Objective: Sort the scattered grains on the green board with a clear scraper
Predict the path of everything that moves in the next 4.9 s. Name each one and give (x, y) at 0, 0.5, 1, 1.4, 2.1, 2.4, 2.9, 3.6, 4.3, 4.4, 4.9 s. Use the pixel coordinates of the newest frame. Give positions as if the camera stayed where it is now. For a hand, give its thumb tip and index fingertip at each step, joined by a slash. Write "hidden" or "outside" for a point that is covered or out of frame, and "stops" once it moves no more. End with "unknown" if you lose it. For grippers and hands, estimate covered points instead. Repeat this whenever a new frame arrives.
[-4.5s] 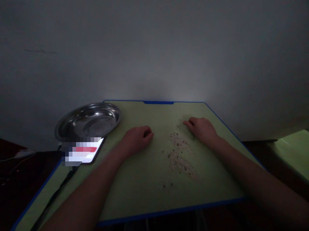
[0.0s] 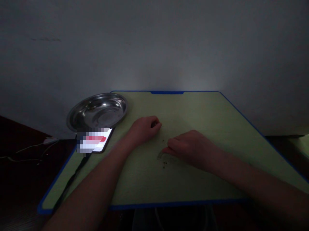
clear plastic scraper: (168, 157) (167, 186) (182, 179) (188, 190) (182, 182) (176, 183) (184, 191) (186, 197) (193, 174) (183, 169) (187, 181)
right hand: (166, 149)/(174, 151) (161, 170)/(175, 177) (184, 169)/(192, 177) (189, 177)/(195, 186) (171, 172)/(185, 173) (167, 174)/(182, 172) (176, 180)/(190, 180) (179, 188)/(196, 190) (189, 163)/(198, 170) (181, 162)/(193, 168) (182, 169)/(197, 176)

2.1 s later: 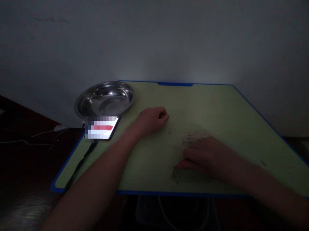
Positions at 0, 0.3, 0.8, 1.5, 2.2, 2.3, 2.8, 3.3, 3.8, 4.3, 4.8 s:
clear plastic scraper: (188, 174) (183, 174) (191, 182) (192, 189) (200, 167) (190, 161) (193, 173) (193, 182) (187, 187) (191, 175) (191, 180)
right hand: (178, 163)/(191, 166) (174, 165)/(188, 164) (183, 172)/(197, 173) (186, 179)/(202, 183) (198, 155)/(206, 163) (189, 154)/(200, 161) (190, 161)/(204, 169) (187, 172)/(201, 180) (184, 177)/(197, 186) (189, 165)/(201, 175) (187, 170)/(200, 179)

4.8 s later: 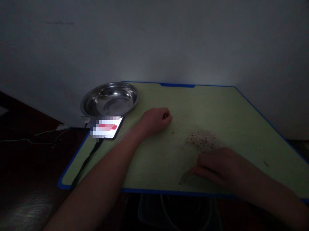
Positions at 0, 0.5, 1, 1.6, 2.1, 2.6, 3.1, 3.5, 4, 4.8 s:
clear plastic scraper: (195, 178) (196, 177) (194, 175) (202, 179) (226, 137) (221, 143) (225, 154) (249, 143) (259, 137) (215, 164)
right hand: (191, 169)/(203, 178) (193, 166)/(204, 175) (188, 165)/(201, 172) (198, 169)/(210, 176) (222, 125)/(231, 137) (213, 131)/(222, 144) (219, 140)/(226, 153) (263, 138)/(256, 147) (258, 134)/(263, 138) (227, 168)/(213, 160)

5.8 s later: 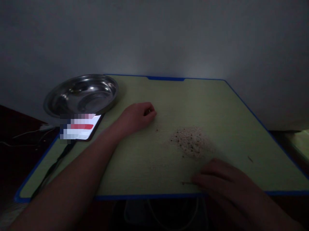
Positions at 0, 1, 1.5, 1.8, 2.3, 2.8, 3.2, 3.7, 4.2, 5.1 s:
clear plastic scraper: (193, 184) (194, 155) (193, 170) (191, 173) (187, 170) (186, 179) (186, 183) (187, 184) (204, 171) (201, 160)
right hand: (204, 187)/(190, 184) (204, 159)/(191, 154) (205, 175)/(190, 170) (204, 178)/(190, 174) (196, 171)/(181, 169) (194, 178)/(182, 177) (191, 179)/(179, 172) (194, 184)/(181, 176) (214, 170)/(205, 163) (209, 155)/(198, 154)

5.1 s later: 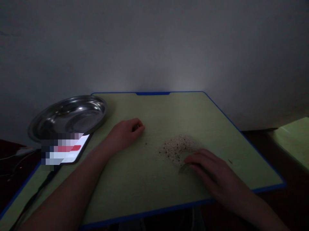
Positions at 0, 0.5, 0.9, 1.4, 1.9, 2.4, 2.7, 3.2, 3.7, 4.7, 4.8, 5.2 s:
clear plastic scraper: (187, 169) (186, 149) (190, 154) (195, 170) (191, 171) (192, 176) (190, 178) (185, 194) (189, 173) (193, 179) (192, 175) (183, 176)
right hand: (194, 164)/(185, 164) (191, 145)/(183, 145) (195, 152)/(187, 150) (201, 169)/(190, 162) (198, 169)/(188, 163) (199, 174)/(188, 167) (197, 177)/(186, 168) (195, 191)/(180, 181) (196, 170)/(186, 164) (199, 179)/(187, 173) (199, 172)/(189, 166) (192, 173)/(181, 166)

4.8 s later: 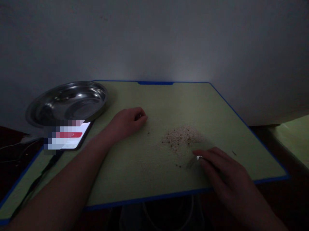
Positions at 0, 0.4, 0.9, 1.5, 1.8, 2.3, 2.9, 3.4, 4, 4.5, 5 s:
clear plastic scraper: (195, 164) (186, 165) (187, 166) (187, 166) (184, 161) (184, 171) (184, 155) (184, 167) (177, 165) (180, 159) (178, 165)
right hand: (202, 161)/(192, 155) (195, 162)/(184, 156) (196, 164)/(186, 157) (195, 162)/(186, 157) (193, 157)/(183, 150) (192, 168)/(179, 161) (192, 153)/(181, 147) (192, 166)/(179, 160) (185, 162)/(174, 157) (188, 155)/(179, 150) (185, 160)/(174, 155)

